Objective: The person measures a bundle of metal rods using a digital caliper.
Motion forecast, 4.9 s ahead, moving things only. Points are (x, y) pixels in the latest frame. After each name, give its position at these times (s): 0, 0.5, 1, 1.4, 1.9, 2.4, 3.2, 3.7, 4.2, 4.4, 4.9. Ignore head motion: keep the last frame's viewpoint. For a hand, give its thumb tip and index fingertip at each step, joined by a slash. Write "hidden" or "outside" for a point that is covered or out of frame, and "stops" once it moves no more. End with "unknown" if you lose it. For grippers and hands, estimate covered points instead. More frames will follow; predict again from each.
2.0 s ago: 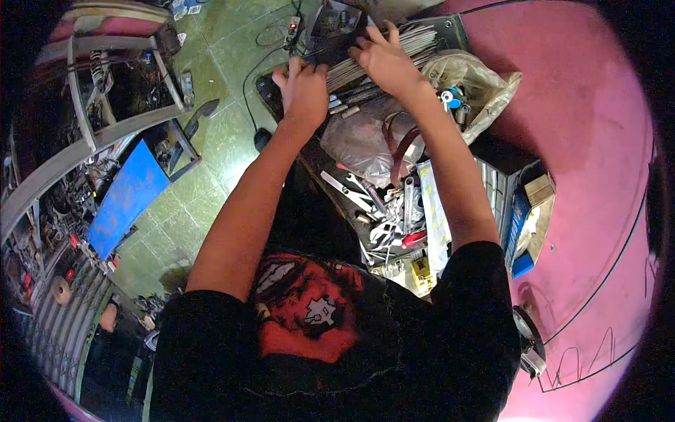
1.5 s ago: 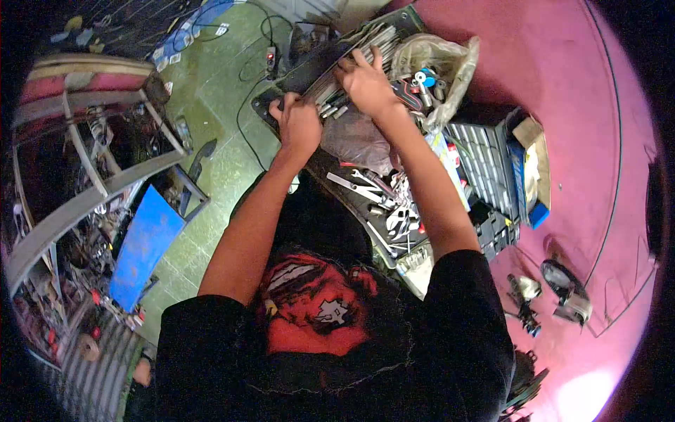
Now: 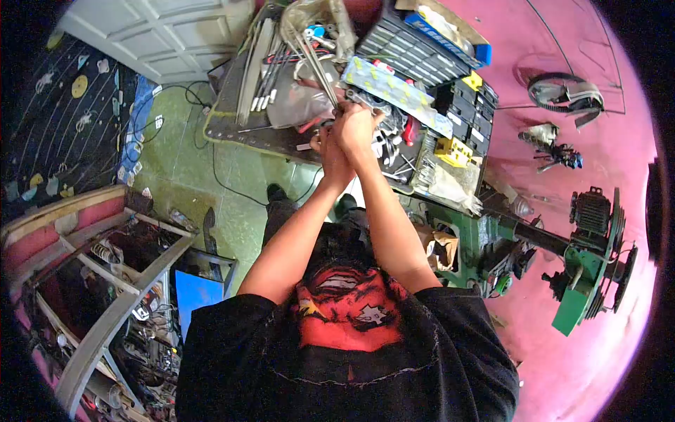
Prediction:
small bunch of gray metal rods: (320, 74) (423, 140) (482, 217) (488, 224) (482, 211) (467, 199) hidden hidden hidden hidden hidden
left hand: (359, 144)/(351, 128) (423, 166)/(437, 153) (470, 202)/(471, 199) (471, 203)/(475, 198) (473, 204)/(475, 203) (461, 195)/(462, 190) (462, 196)/(464, 191) (435, 199)/(437, 187) (357, 211)/(352, 203) (322, 212)/(314, 203) (236, 217)/(225, 209)
right hand: (339, 112)/(337, 105) (441, 174)/(439, 173) (489, 226)/(488, 219) (496, 235)/(497, 230) (485, 219)/(484, 211) (471, 202)/(469, 200) (463, 199)/(465, 194) (477, 203)/(479, 196) (441, 183)/(442, 174) (407, 184)/(406, 173) (315, 170)/(308, 152)

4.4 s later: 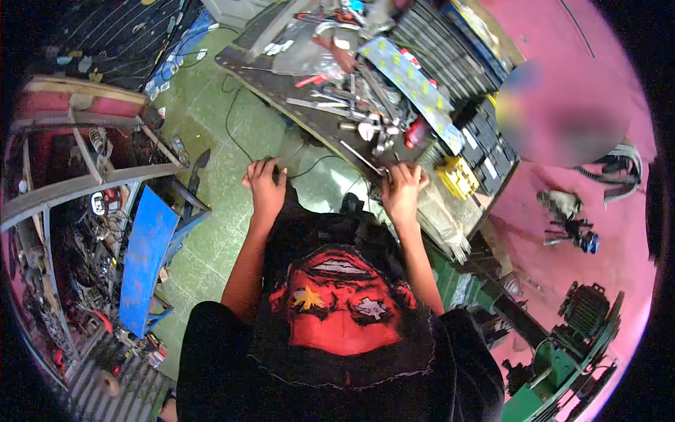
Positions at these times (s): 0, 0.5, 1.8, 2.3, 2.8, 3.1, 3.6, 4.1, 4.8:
left hand: (283, 172)/(279, 159) (204, 142)/(198, 131) (263, 42)/(262, 38) (259, 40)/(261, 37) (259, 41)/(260, 39) (262, 42)/(262, 41) (263, 42)/(262, 38) (264, 33)/(261, 33) (266, 48)/(266, 52)
right hand: (386, 179)/(388, 166) (288, 119)/(288, 99) (287, 17)/(284, 19) (285, 12)/(282, 15) (285, 12)/(284, 15) (285, 14)/(286, 16) (285, 13)/(285, 16) (285, 3)/(281, 4) (273, 25)/(281, 29)

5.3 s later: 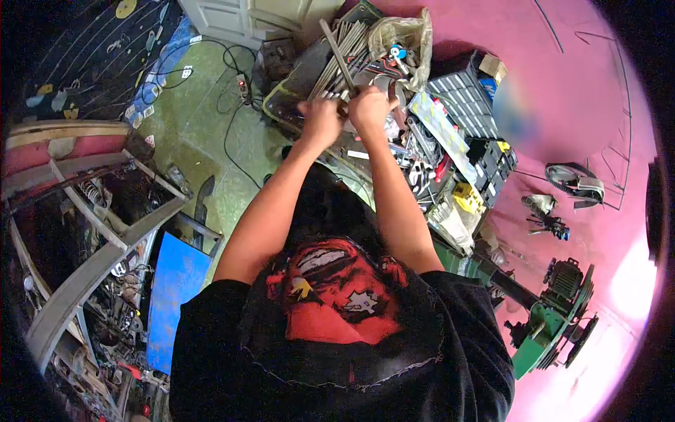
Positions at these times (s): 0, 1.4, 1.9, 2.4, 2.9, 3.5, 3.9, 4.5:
small bunch of gray metal rods: (341, 61) (436, 235) (472, 263) (472, 259) (472, 249) hidden hidden hidden
left hand: (340, 117)/(341, 112) (418, 228)/(420, 224) (462, 241)/(464, 239) (464, 242)/(465, 241) (469, 247)/(471, 245) (468, 244)/(469, 242) (452, 241)/(455, 237) (375, 239)/(375, 235)
right hand: (352, 96)/(362, 98) (448, 247)/(445, 244) (481, 282)/(481, 277) (479, 281)/(480, 275) (473, 260)/(473, 254) (465, 241)/(465, 235) (461, 247)/(468, 239) (462, 233)/(469, 224)

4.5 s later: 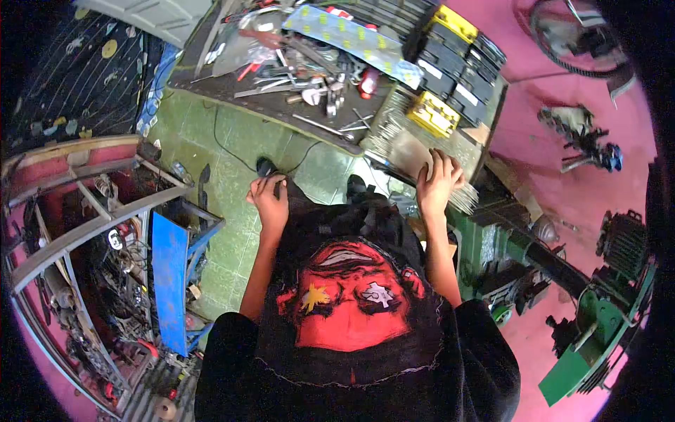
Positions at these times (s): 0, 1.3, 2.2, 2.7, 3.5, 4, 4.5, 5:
small bunch of gray metal rods: hidden hidden hidden hidden (199, 35) (209, 31) (206, 29) (218, 31)
left hand: (284, 184)/(282, 178) (181, 109)/(177, 101) (206, 58)/(206, 51) (205, 56)/(206, 50) (192, 54)/(192, 53) (195, 64)/(196, 60) (201, 65)/(202, 58) (216, 74)/(216, 68)
right hand: (426, 165)/(432, 149) (227, 55)/(222, 51) (213, 30)/(217, 32) (212, 29)/(216, 30) (202, 24)/(201, 26) (203, 45)/(211, 43) (203, 43)/(212, 42) (217, 56)/(224, 55)

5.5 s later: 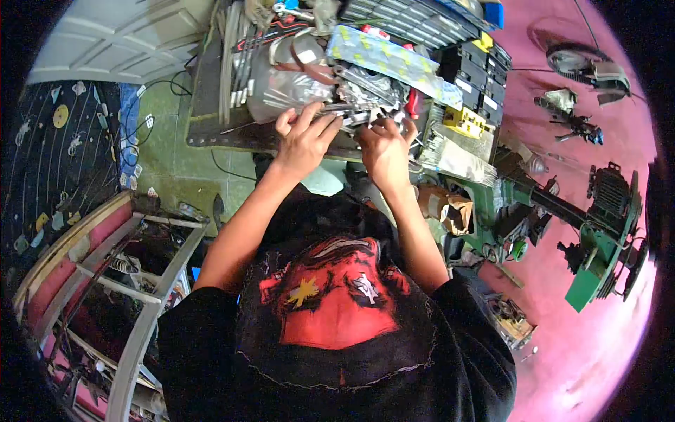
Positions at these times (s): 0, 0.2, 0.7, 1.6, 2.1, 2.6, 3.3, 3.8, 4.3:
small bunch of gray metal rods: (342, 114) (406, 150) (487, 189) (498, 188) (484, 174) hidden hidden hidden hidden
left hand: (329, 131)/(338, 119) (388, 150)/(395, 140) (466, 174)/(472, 170) (481, 173)/(485, 173) (474, 173)/(479, 167) (466, 168)/(467, 164) (469, 170)/(469, 165) (457, 173)/(456, 164) (360, 193)/(350, 184)
right hand: (363, 141)/(362, 138) (415, 160)/(414, 159) (494, 200)/(493, 195) (500, 196)/(498, 190) (483, 177)/(481, 173) (472, 172)/(473, 167) (473, 173)/(474, 170) (492, 153)/(494, 148) (443, 129)/(441, 122)

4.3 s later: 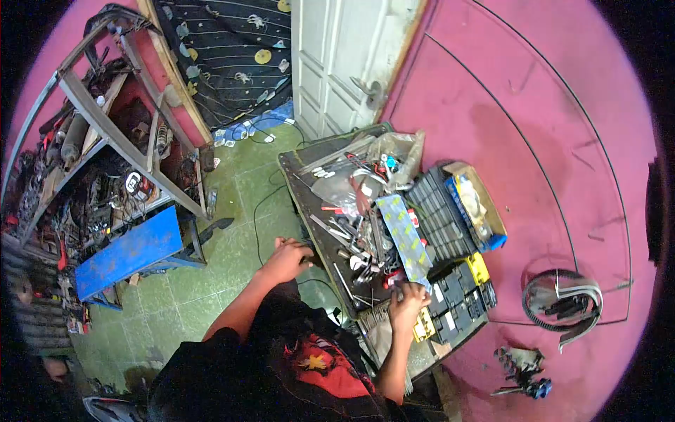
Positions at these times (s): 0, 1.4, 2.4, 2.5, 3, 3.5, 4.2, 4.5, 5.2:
small bunch of gray metal rods: hidden hidden hidden hidden hidden (331, 154) (342, 149) (349, 147) (366, 191)
left hand: (309, 268)/(311, 258) (308, 168)/(310, 165) (310, 167)/(312, 167) (310, 168)/(312, 166) (312, 168)/(312, 166) (313, 164)/(312, 164) (317, 169)/(318, 167) (325, 178)/(324, 176) (358, 198)/(374, 192)
right hand: (395, 292)/(398, 285) (327, 166)/(328, 164) (327, 157)/(328, 159) (329, 159)/(330, 162) (329, 156)/(329, 160) (328, 156)/(329, 158) (330, 158)/(333, 166) (335, 165)/(338, 170) (372, 230)/(372, 228)

